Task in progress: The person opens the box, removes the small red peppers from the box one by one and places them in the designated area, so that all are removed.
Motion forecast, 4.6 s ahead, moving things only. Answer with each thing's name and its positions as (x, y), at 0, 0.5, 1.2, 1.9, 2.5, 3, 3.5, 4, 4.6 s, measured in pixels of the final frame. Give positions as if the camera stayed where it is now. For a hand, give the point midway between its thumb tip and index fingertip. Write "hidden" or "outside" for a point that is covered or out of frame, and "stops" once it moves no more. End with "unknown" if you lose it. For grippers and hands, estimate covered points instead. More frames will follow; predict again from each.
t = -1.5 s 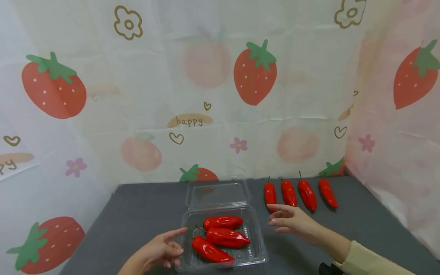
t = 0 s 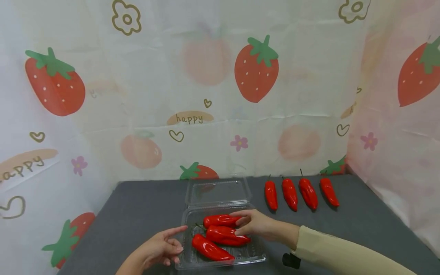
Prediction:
red pepper: (228, 236) (228, 236) (228, 237) (226, 236) (233, 229) (249, 223) (265, 223) (277, 225) (284, 233)
right hand: (229, 218) (225, 223) (223, 228) (221, 225) (228, 216) (243, 209) (256, 209) (267, 211) (274, 219)

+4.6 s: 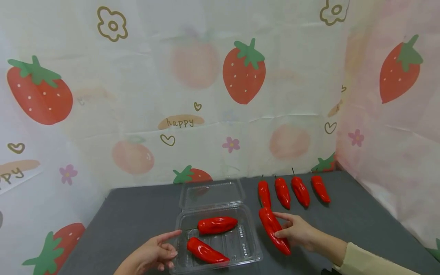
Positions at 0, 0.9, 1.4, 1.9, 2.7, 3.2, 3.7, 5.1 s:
red pepper: (274, 231) (281, 240) (281, 239) (268, 242) stops
right hand: (268, 218) (270, 227) (272, 227) (273, 218) (244, 206) (229, 213) (214, 233) (203, 244)

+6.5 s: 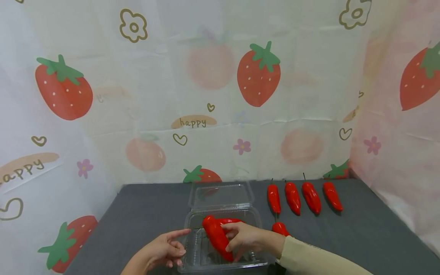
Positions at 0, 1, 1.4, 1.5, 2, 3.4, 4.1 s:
red pepper: (218, 237) (231, 225) (235, 221) (237, 220) (248, 216) (283, 216) (299, 224)
right hand: (220, 231) (232, 219) (236, 212) (237, 210) (247, 205) (280, 205) (296, 213)

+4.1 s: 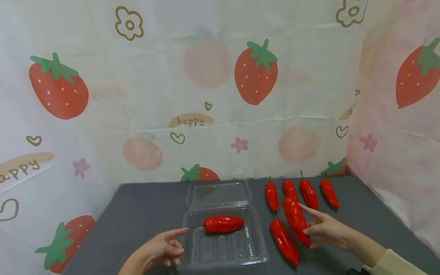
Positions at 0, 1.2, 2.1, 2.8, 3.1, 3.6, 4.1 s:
red pepper: (296, 222) (309, 239) (305, 237) stops
right hand: (293, 211) (304, 228) (306, 229) (297, 214) (287, 206) (271, 203) (257, 202)

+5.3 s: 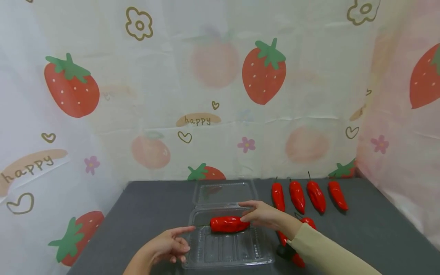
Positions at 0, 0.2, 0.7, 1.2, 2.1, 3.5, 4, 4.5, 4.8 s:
red pepper: (230, 225) (230, 225) (229, 227) (229, 229) (229, 232) (269, 218) (282, 218) (297, 219) (305, 220)
right hand: (236, 207) (235, 208) (231, 214) (229, 220) (225, 224) (263, 210) (276, 209) (290, 209) (298, 210)

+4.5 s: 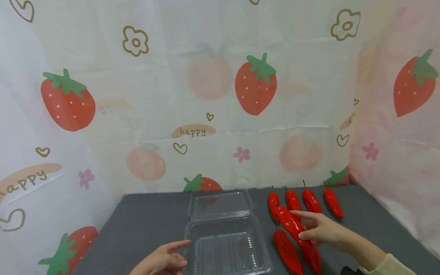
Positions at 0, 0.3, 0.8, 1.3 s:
red pepper: (294, 227) (301, 227) (317, 230) hidden
right hand: (286, 216) (294, 217) (307, 219) unknown

